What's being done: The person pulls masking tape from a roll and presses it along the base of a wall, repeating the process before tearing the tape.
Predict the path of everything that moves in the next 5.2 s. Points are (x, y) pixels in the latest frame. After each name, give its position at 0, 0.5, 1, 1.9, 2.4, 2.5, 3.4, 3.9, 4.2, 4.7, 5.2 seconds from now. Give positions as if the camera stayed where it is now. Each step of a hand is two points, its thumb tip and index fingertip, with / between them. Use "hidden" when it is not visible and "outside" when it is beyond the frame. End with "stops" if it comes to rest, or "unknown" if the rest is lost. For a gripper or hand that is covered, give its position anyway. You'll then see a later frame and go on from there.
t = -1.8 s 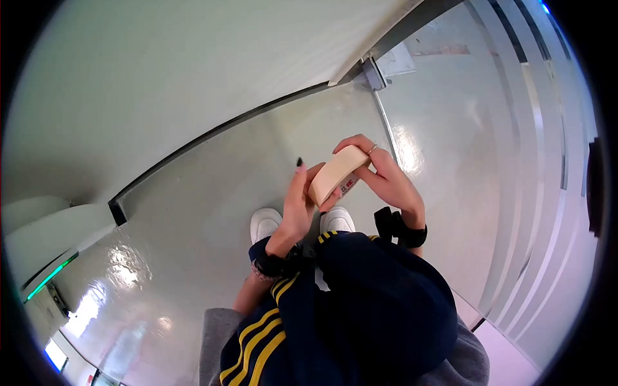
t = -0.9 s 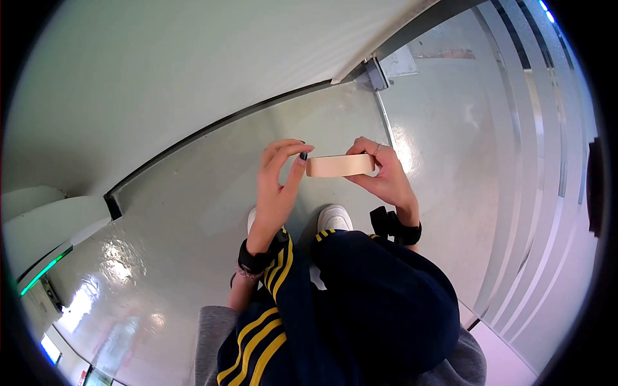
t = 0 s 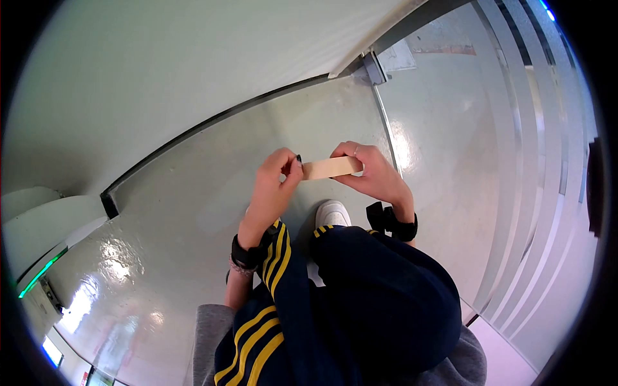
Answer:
roll of beige masking tape: (332, 168) (332, 167) (331, 167) (317, 169) (319, 170) (319, 170) (309, 174) (309, 170) (302, 164) (293, 150) (307, 166)
left hand: (299, 162)/(293, 165) (299, 157)/(296, 168) (302, 161)/(296, 165) (294, 162)/(290, 170) (288, 161)/(291, 170) (288, 164)/(288, 170) (274, 170)/(268, 163) (279, 170)/(280, 159) (266, 159)/(263, 153) (266, 160)/(267, 156) (320, 207)/(323, 198)
right hand: (337, 175)/(335, 160) (336, 173)/(333, 157) (335, 174)/(332, 160) (320, 168)/(322, 159) (320, 174)/(320, 163) (321, 174)/(319, 164) (312, 180)/(310, 169) (313, 183)/(306, 167) (309, 178)/(300, 160) (301, 175)/(296, 157) (314, 171)/(309, 146)

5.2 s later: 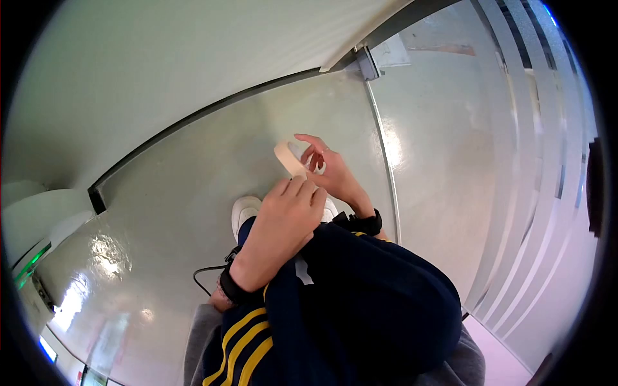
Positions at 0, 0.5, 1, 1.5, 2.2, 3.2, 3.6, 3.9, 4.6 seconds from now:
roll of beige masking tape: (294, 166) (275, 186) (257, 179) (277, 187) (269, 185) (275, 170) (305, 158) (310, 169) (318, 205)
left hand: (306, 206)/(309, 197) (291, 207)/(289, 204) (273, 205)/(271, 202) (279, 210)/(277, 209) (280, 209)/(277, 208) (269, 185)/(280, 140) (314, 189)/(296, 149) (326, 192)/(316, 178) (302, 230)/(320, 223)
right hand: (301, 170)/(296, 145) (329, 81)/(319, 78) (330, 69)/(318, 67) (335, 74)/(322, 72) (327, 73)/(320, 72) (290, 179)/(279, 169) (319, 168)/(312, 153) (354, 135)/(349, 123) (353, 139)/(349, 134)

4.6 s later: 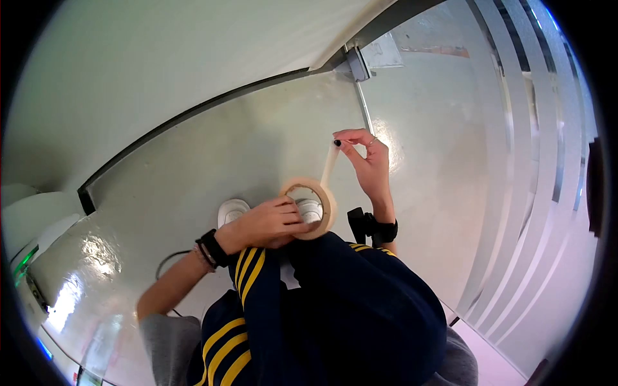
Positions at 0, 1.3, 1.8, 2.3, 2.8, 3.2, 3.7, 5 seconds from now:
roll of beige masking tape: (306, 207) (254, 190) (229, 199) (224, 222) (198, 176) (210, 178) (208, 176) (208, 160)
left hand: (290, 233)/(308, 226) (275, 201)/(258, 192) (222, 220)/(219, 207) (226, 259)/(224, 231) (211, 186)/(203, 167) (235, 187)/(223, 172) (235, 184)/(222, 169) (235, 170)/(223, 155)
right hand: (341, 140)/(338, 135) (442, 179)/(438, 172) (405, 113)/(403, 108) (330, 81)/(325, 76) (324, 99)/(322, 92) stops

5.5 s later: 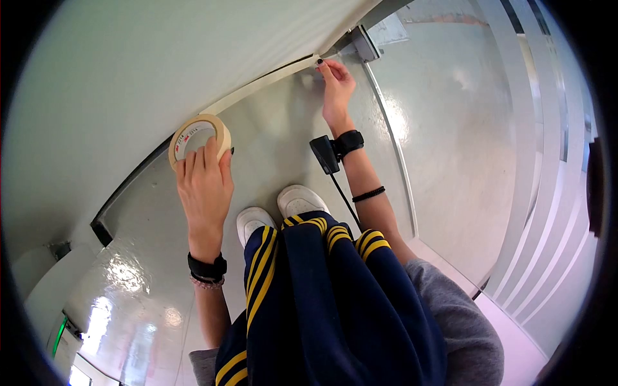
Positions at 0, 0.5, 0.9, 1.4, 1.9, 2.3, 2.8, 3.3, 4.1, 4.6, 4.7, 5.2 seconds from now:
roll of beige masking tape: (200, 145) (201, 142) (202, 141) (204, 139) (205, 139) (207, 139) (207, 137) (205, 131) (208, 135) stops
left hand: (227, 148)/(214, 136) (229, 144)/(215, 133) (230, 144)/(216, 133) (229, 141)/(216, 130) (230, 142)/(217, 131) (231, 142)/(218, 131) (230, 139)/(218, 128) (229, 132)/(216, 122) (232, 138)/(219, 123) stops
right hand: (322, 61)/(322, 60) (326, 59)/(326, 57) (326, 60)/(327, 58) (326, 59)/(328, 58) (328, 59)/(329, 57) (329, 58)/(330, 56) (330, 58)/(331, 56) (331, 57)/(338, 53) (304, 84)/(327, 55) (293, 72)/(326, 50) (288, 72)/(324, 50) (302, 62)/(326, 51)

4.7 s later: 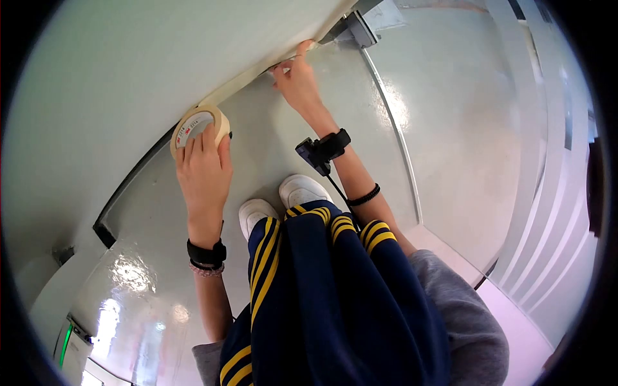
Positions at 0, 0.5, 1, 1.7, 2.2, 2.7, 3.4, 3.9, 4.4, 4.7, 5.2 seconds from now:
left hand: (225, 135)/(212, 120) (225, 137)/(212, 119) (224, 139)/(212, 126) (223, 138)/(211, 125) (222, 135)/(208, 123) (224, 125)/(209, 115) (224, 123)/(210, 114) (233, 114)/(218, 115) stops
right hand: (276, 65)/(311, 41) (290, 54)/(313, 42) (292, 50)/(318, 39) (290, 55)/(318, 42) (300, 51)/(316, 45) (287, 74)/(311, 44) (252, 102)/(263, 65) (261, 100)/(241, 68) (294, 71)/(255, 63) (251, 94)/(212, 91) (321, 68)/(303, 40)

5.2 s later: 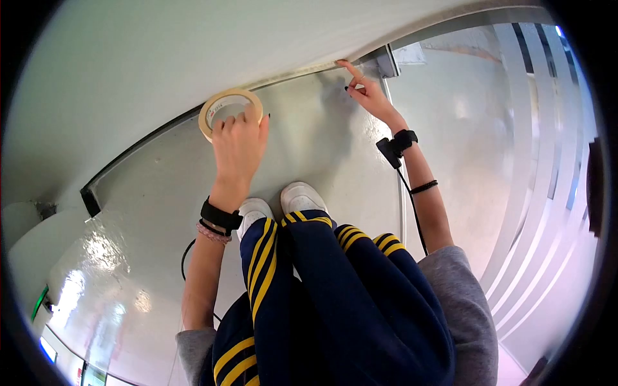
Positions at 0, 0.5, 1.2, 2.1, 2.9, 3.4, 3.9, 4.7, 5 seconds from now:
roll of beige masking tape: (231, 116) (228, 119) (230, 126) (161, 148) (163, 200) (119, 184) (136, 184) (122, 165) (121, 166)
left hand: (264, 116)/(251, 113) (257, 131)/(245, 127) (206, 141)/(209, 135) (165, 164)/(161, 159) (161, 218)/(159, 208) (134, 173)/(121, 184) (137, 189)/(132, 181) (131, 163)/(115, 157) (129, 163)/(111, 154)
right hand: (349, 90)/(339, 60) (317, 98)/(301, 69) (285, 101)/(258, 79) (288, 97)/(261, 78) (289, 97)/(265, 70) (290, 95)/(264, 69) (301, 89)/(280, 58) (280, 103)/(244, 77) (280, 87)/(234, 77)

